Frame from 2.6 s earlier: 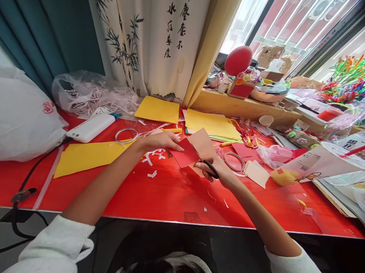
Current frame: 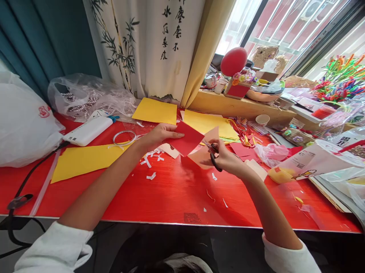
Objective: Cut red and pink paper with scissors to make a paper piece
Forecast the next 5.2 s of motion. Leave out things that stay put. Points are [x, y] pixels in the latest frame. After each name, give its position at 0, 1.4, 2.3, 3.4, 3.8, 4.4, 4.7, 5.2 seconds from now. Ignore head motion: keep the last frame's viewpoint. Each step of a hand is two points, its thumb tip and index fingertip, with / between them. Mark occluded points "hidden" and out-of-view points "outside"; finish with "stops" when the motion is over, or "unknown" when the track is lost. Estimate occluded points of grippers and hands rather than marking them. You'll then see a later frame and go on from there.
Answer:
red paper square: [187, 139] [193, 144] [186, 141] [177, 128] [172, 122] [179, 120] [186, 126] [197, 140]
black-handled scissors: [213, 155] [172, 165] [172, 165] [190, 170] stops
large pink paper sheet: [205, 150] [197, 163] [197, 163] [197, 163] [195, 156] [208, 133] [217, 115] [210, 125]
small pink paper square: hidden [208, 146] [252, 143] [263, 173] stops
left hand: [185, 137]/[186, 136] [193, 141]/[189, 138] [188, 140]/[187, 140] [176, 128]/[174, 128] [171, 123]/[168, 124] [179, 121]/[179, 118] [184, 125]/[187, 121] [195, 138]/[196, 130]
right hand: [200, 162]/[206, 145] [195, 152]/[189, 150] [252, 150]/[253, 148] [186, 168]/[186, 159] [194, 152]/[195, 153] [215, 135]/[211, 135] [235, 120]/[224, 118] [226, 115]/[210, 114]

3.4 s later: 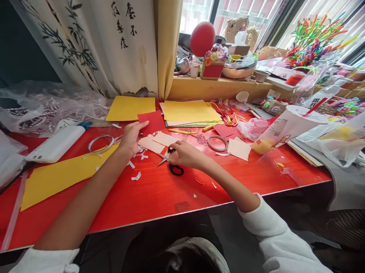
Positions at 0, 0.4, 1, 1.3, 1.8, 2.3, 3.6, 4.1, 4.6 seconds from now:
red paper square: [152, 122] [145, 117] [150, 113] [156, 118] [172, 131] [175, 124] [172, 126] [170, 130] [170, 131]
large pink paper sheet: [167, 141] [174, 147] [179, 120] [177, 99] [172, 111] [174, 138] [174, 112] [170, 113] [170, 115]
left hand: [151, 122]/[149, 123] [144, 118]/[142, 120] [148, 114]/[150, 111] [153, 117]/[157, 112] [168, 128]/[169, 120] [169, 128]/[171, 126] [165, 123]/[166, 125] [162, 121]/[163, 122] [163, 121]/[166, 121]
right hand: [170, 160]/[170, 152] [176, 143]/[177, 143] [191, 121]/[188, 122] [202, 101]/[193, 102] [192, 97]/[180, 100] [180, 119]/[176, 115] [177, 123]/[174, 121] [175, 123]/[172, 125] [177, 121]/[173, 124]

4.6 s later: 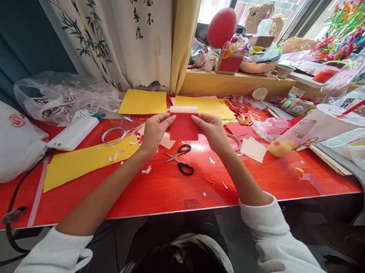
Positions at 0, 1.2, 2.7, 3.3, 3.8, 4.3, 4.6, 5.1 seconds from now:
red paper square: [184, 127] [185, 124] [178, 118] [165, 118] [161, 110] [163, 106] [170, 111] [171, 112]
black-handled scissors: [181, 159] [181, 159] [181, 159] [181, 161] [186, 155] [192, 138] [197, 133] [198, 134]
large pink paper sheet: [184, 110] [189, 108] [221, 82] [185, 113] [180, 109] [184, 112] [191, 117] [191, 117]
left hand: [178, 115]/[179, 116] [184, 124]/[184, 119] [183, 128]/[182, 131] [168, 127]/[166, 129] [164, 120]/[164, 121] [165, 118]/[166, 118] [172, 122]/[172, 122] [173, 124]/[174, 124]
right hand: [192, 116]/[188, 119] [198, 110]/[192, 116] [219, 104]/[216, 96] [185, 163]/[178, 155] [190, 159]/[183, 157] [191, 138]/[184, 137] [195, 132]/[186, 132] [195, 132]/[186, 132]

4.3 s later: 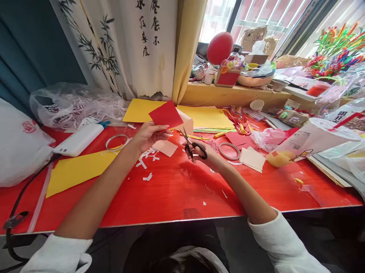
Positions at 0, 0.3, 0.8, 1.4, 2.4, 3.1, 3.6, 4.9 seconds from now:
red paper square: [166, 116] [172, 121] [173, 122] [173, 123] [174, 126] [176, 127] [175, 128] [178, 132]
black-handled scissors: [193, 147] [197, 143] [198, 143] [197, 143] [198, 145] stops
large pink paper sheet: [185, 122] [192, 127] [192, 127] [191, 129] [192, 131] [193, 129] [190, 128] [192, 131]
left hand: [168, 127]/[168, 128] [174, 131]/[174, 131] [175, 133]/[176, 133] [175, 133]/[175, 134] [175, 137]/[173, 139] [175, 138]/[175, 140] [174, 139]/[174, 139] [173, 143]/[175, 143]
right hand: [192, 147]/[185, 146] [196, 141]/[187, 140] [196, 142]/[187, 141] [193, 142]/[192, 147] [193, 142]/[192, 148] [194, 141]/[189, 144] [195, 139]/[187, 144] [194, 142]/[196, 150]

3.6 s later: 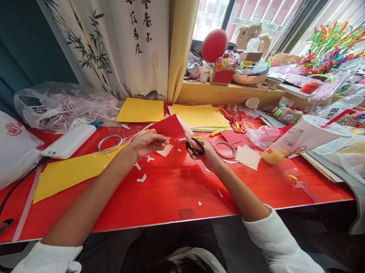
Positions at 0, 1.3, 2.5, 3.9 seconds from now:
red paper square: [169, 128] [172, 132] [174, 137] [170, 126]
black-handled scissors: [193, 144] [194, 144] [195, 146] [185, 151]
large pink paper sheet: [185, 127] [189, 131] [192, 136] [197, 146]
left hand: [168, 139]/[168, 139] [168, 143]/[170, 143] [172, 146]/[169, 148] [171, 138]/[168, 141]
right hand: [189, 139]/[182, 144] [188, 142]/[191, 150] [189, 140]/[193, 150] [188, 157]/[186, 146]

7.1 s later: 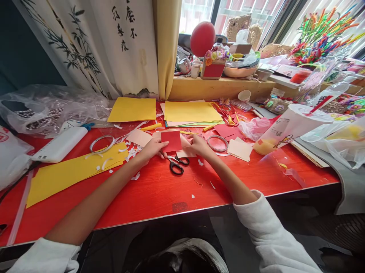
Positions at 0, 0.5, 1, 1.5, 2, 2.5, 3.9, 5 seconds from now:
red paper square: [171, 141] [173, 137] [176, 137] [176, 138] [175, 139] [175, 134] [169, 132] [164, 130]
large pink paper sheet: [186, 146] [175, 123] [177, 124] [170, 118] [175, 120] [179, 115] [177, 112] [170, 110]
left hand: [173, 142]/[169, 146] [176, 140]/[168, 136] [172, 135]/[169, 139] [171, 136]/[169, 137] [170, 135]/[172, 132] [169, 132]/[168, 130] [167, 130]/[162, 134] [170, 132]/[170, 137]
right hand: [184, 147]/[185, 140] [183, 130]/[182, 132] [180, 133]/[179, 128] [182, 132]/[179, 128] [182, 131]/[179, 129] [184, 130]/[184, 124] [183, 130]/[181, 130] [175, 140]/[175, 140]

